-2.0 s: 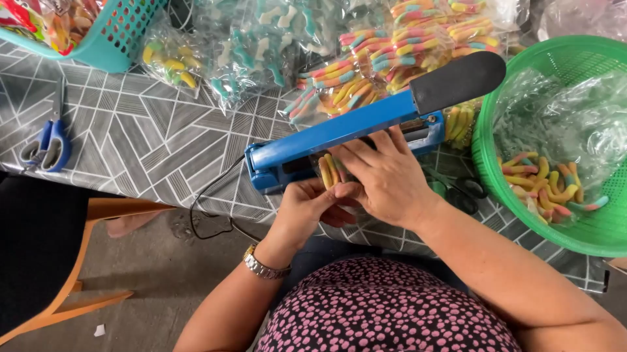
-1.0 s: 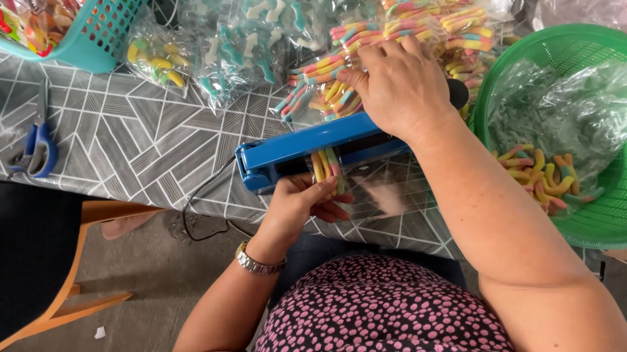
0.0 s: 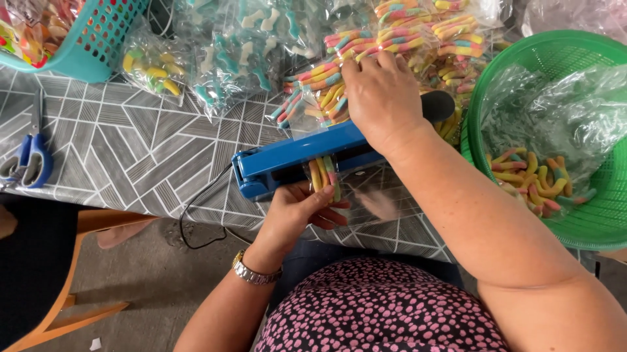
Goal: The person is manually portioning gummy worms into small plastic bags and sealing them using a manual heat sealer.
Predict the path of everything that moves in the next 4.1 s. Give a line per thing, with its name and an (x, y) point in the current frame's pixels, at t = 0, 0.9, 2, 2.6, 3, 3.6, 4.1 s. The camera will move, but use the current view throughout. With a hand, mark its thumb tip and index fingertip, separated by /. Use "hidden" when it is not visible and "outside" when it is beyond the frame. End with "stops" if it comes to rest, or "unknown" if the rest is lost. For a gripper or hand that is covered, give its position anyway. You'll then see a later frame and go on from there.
right hand: (349, 83)/(347, 56) (356, 85)/(358, 90) (360, 88)/(358, 94) (347, 63)/(351, 68) (359, 182)/(343, 174) (341, 181)/(326, 164) (341, 172)/(329, 162)

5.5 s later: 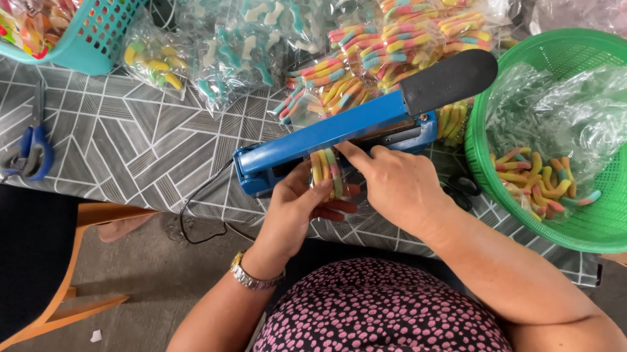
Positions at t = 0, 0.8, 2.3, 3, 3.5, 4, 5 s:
blue heat sealer with black handle: (350, 133) (346, 138) (343, 144) (342, 144) (347, 144) (348, 133) (348, 133)
clear plastic sleeve with gummy worms: (325, 170) (331, 182) stops
left hand: (330, 178)/(328, 158) (335, 194)/(342, 182) (339, 189)/(342, 182) (336, 185)/(341, 181) (338, 187)/(344, 182) stops
right hand: (372, 166)/(341, 147) (338, 80)/(359, 68) (358, 87)/(358, 88) (354, 88)/(358, 93) (355, 81)/(360, 83) (349, 182)/(336, 168) (358, 170)/(337, 149)

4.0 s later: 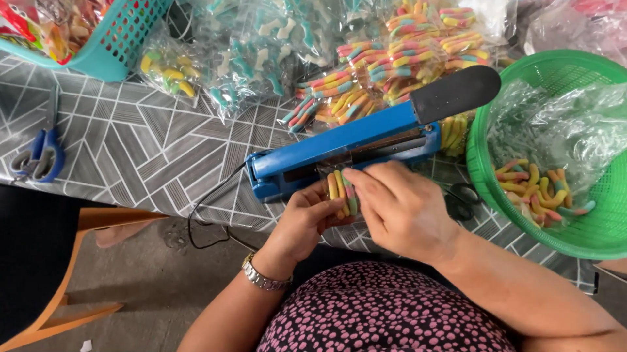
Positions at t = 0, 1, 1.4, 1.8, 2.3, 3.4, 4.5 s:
clear plastic sleeve with gummy worms: (341, 192) (340, 192) (334, 192) (342, 195) (342, 189) (360, 198) (344, 202)
left hand: (342, 199)/(352, 188) (344, 195)/(348, 188) (343, 195)/(346, 184) (342, 193)/(344, 178) (346, 184)/(347, 163) (356, 217)/(343, 167) (347, 201)/(355, 197)
right hand: (360, 186)/(347, 172) (366, 177)/(346, 156) (347, 182)/(328, 164) (355, 181)/(335, 162) (386, 181)/(387, 180) (369, 175)/(366, 175) (363, 222)/(360, 220)

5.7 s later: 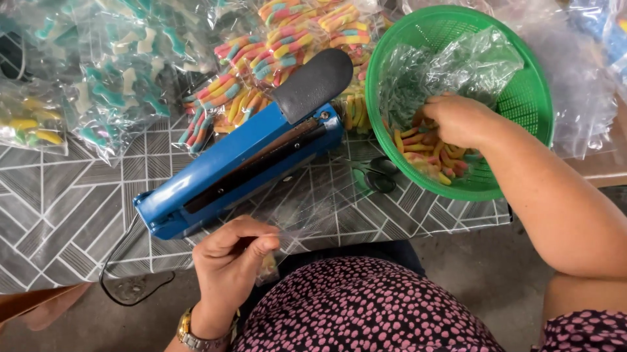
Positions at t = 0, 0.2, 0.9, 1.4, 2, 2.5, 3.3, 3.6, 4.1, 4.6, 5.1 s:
clear plastic sleeve with gummy worms: (279, 240) (280, 240) (281, 233) (280, 233) (278, 232) (287, 223) (292, 226) (293, 217) (296, 215) (296, 216) (291, 220)
small bunch of gummy worms: hidden hidden (429, 94) hidden hidden (393, 129) (319, 191) (317, 186) (309, 195) (293, 208) (289, 213)
left hand: (279, 242)/(275, 235) (279, 244)/(276, 233) (276, 234)/(274, 228) (274, 232)/(273, 223) (274, 231)/(274, 225) (279, 222)/(288, 217) (284, 236)/(289, 212) (282, 229)/(282, 206) (294, 229)/(291, 198) (299, 230)/(300, 201) (312, 234)/(295, 208)
right hand: (449, 125)/(422, 117) (441, 133)/(425, 125) (438, 101)/(439, 102) (440, 126)/(431, 124) (420, 123)/(429, 120) (421, 144)/(384, 117) (335, 179)/(311, 176) (337, 172)/(319, 165) (314, 189)/(312, 181) (301, 191)/(296, 186) (293, 212)/(291, 197)

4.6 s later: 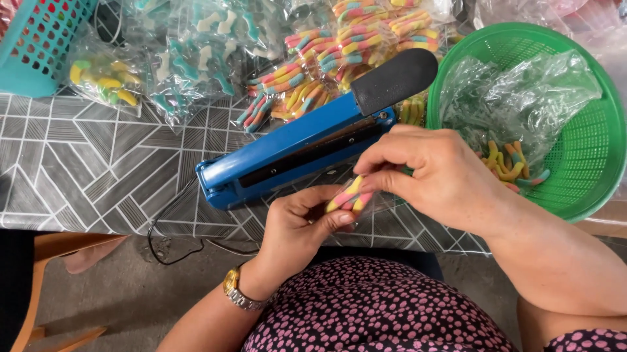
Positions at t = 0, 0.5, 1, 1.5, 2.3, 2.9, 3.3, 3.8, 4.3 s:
clear plastic sleeve with gummy worms: (349, 205) (347, 207) (343, 204) (339, 212) (327, 213) (333, 222) (327, 222) (323, 228) (325, 241)
small bunch of gummy worms: (352, 196) (347, 200) (341, 201) (339, 208) (327, 212) (326, 229) (326, 225) hidden hidden
left hand: (351, 219)/(353, 192) (363, 225)/(349, 197) (363, 212)/(328, 149) (367, 218)/(327, 152) (348, 222)/(346, 211) (345, 239)/(332, 233) (346, 231)/(331, 228) (325, 216)/(325, 206) (313, 252)/(321, 240)
right hand: (362, 181)/(357, 176) (354, 199)/(354, 184) (352, 198)/(353, 196) (352, 208)/(354, 210) (332, 208)/(327, 205) (336, 249)/(342, 178) (332, 222)/(340, 220) (331, 199)/(323, 206) (351, 242)/(337, 233)

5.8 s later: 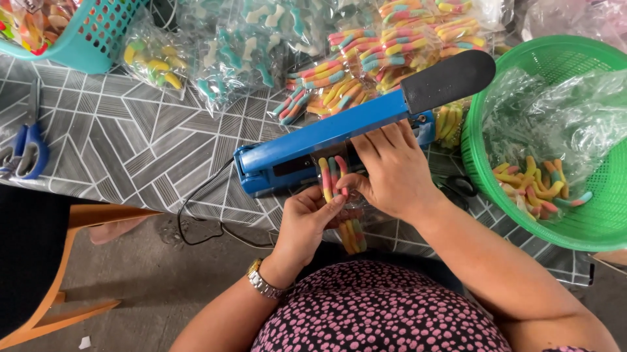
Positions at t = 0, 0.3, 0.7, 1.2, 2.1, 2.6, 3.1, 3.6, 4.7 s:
right hand: (334, 184)/(351, 130) (337, 112)/(346, 91) (341, 80)/(364, 72) (357, 81)/(359, 68) (364, 85)/(364, 89) (366, 85)/(364, 90) (354, 77)/(369, 86) (369, 174)/(349, 171) (335, 184)/(329, 162)

